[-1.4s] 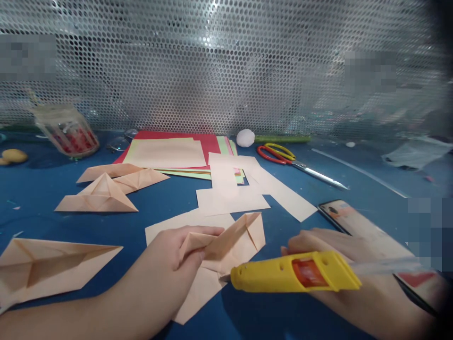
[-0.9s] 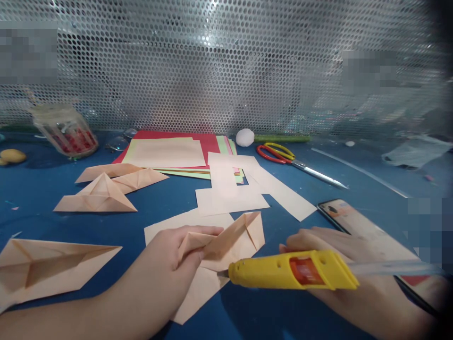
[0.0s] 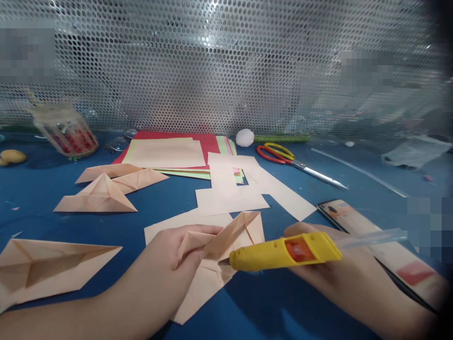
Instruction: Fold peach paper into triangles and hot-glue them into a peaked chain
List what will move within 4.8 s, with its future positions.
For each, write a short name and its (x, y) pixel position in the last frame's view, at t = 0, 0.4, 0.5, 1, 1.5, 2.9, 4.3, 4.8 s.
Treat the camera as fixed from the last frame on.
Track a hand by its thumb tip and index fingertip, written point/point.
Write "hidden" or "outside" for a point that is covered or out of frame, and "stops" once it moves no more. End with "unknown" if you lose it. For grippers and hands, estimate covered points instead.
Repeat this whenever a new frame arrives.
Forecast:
yellow hot glue gun: (290, 252) (292, 249) (293, 248) (289, 265) (290, 259) (291, 240) (291, 241) (287, 247)
left hand: (209, 250)/(237, 239) (210, 252)/(241, 244) (208, 249)/(241, 243) (203, 250)/(243, 241) (209, 252)/(252, 256) (212, 245)/(233, 234) (207, 250)/(243, 234) (207, 248)/(239, 236)
right hand: (283, 249)/(291, 253) (285, 247)/(289, 249) (286, 246)/(291, 249) (285, 261)/(287, 256) (279, 252)/(283, 253) (279, 236)/(276, 239) (280, 240)/(273, 235) (277, 244)/(271, 240)

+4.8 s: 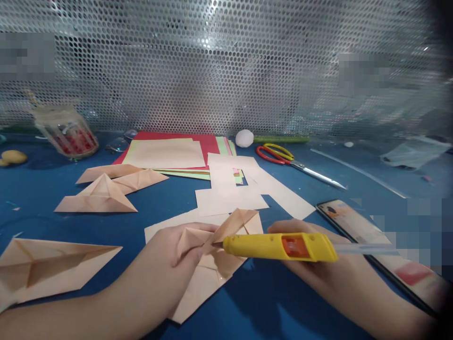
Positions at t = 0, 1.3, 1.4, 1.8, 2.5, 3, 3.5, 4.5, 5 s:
yellow hot glue gun: (286, 246) (285, 256) (287, 256) (285, 262) (281, 275) (290, 272) (296, 274) (318, 201) (285, 191)
left hand: (207, 248)/(238, 236) (207, 248)/(242, 239) (207, 248)/(241, 242) (205, 250)/(236, 243) (202, 250)/(238, 241) (200, 251)/(227, 244) (199, 254)/(229, 246) (211, 245)/(235, 249) (213, 247)/(226, 238)
right hand: (276, 244)/(270, 240) (281, 243)/(265, 239) (284, 241)/(270, 241) (294, 240)/(271, 245) (286, 251)/(266, 257) (283, 261)/(272, 255) (284, 263)/(273, 253) (289, 209)/(313, 205) (286, 205)/(295, 195)

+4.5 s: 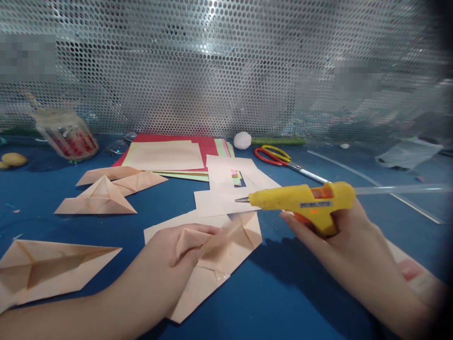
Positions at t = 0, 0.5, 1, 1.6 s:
yellow hot glue gun: (311, 201) (281, 192) (284, 195) (284, 195)
two-peaked peach paper chain: (210, 263) (214, 264) (232, 281) (238, 282)
left hand: (209, 245)/(232, 249) (211, 247)/(224, 238) (206, 270)/(218, 237) (254, 324)/(214, 219)
right hand: (284, 209)/(307, 206) (282, 206)/(291, 196) outside/(266, 233) (260, 293)/(250, 229)

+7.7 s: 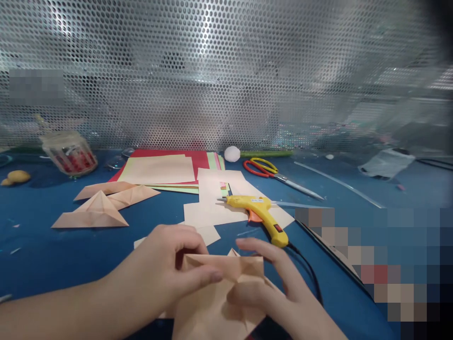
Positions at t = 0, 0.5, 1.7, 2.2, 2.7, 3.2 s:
two-peaked peach paper chain: (233, 252) (226, 294) (184, 293) (184, 295) (168, 270) (155, 238)
folded peach paper triangle: (218, 295) (263, 236) (232, 246) (228, 248) (228, 248) (212, 262)
left hand: (221, 265)/(198, 278) (220, 305)/(236, 260) (172, 300)/(182, 293) (187, 272)/(190, 283) (168, 244)/(170, 260) (155, 218)/(156, 231)
right hand: (250, 304)/(240, 298) (281, 245)/(274, 242) (246, 248)/(236, 235) (250, 243)/(253, 264) (262, 254)/(260, 270) (250, 271)/(236, 282)

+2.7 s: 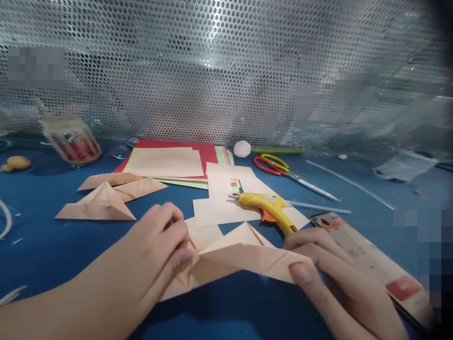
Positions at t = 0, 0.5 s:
two-peaked peach paper chain: (183, 272) (169, 238)
folded peach paper triangle: (248, 251) (230, 265)
left hand: (183, 244)/(183, 261) (170, 216)/(168, 229)
right hand: (290, 261)/(287, 279) (274, 279)/(259, 289)

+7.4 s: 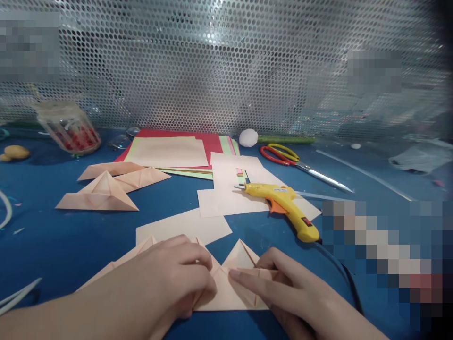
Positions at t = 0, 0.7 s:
left hand: (188, 293)/(199, 324) (178, 290)/(206, 302)
right hand: (244, 263)/(259, 299) (251, 272)/(246, 299)

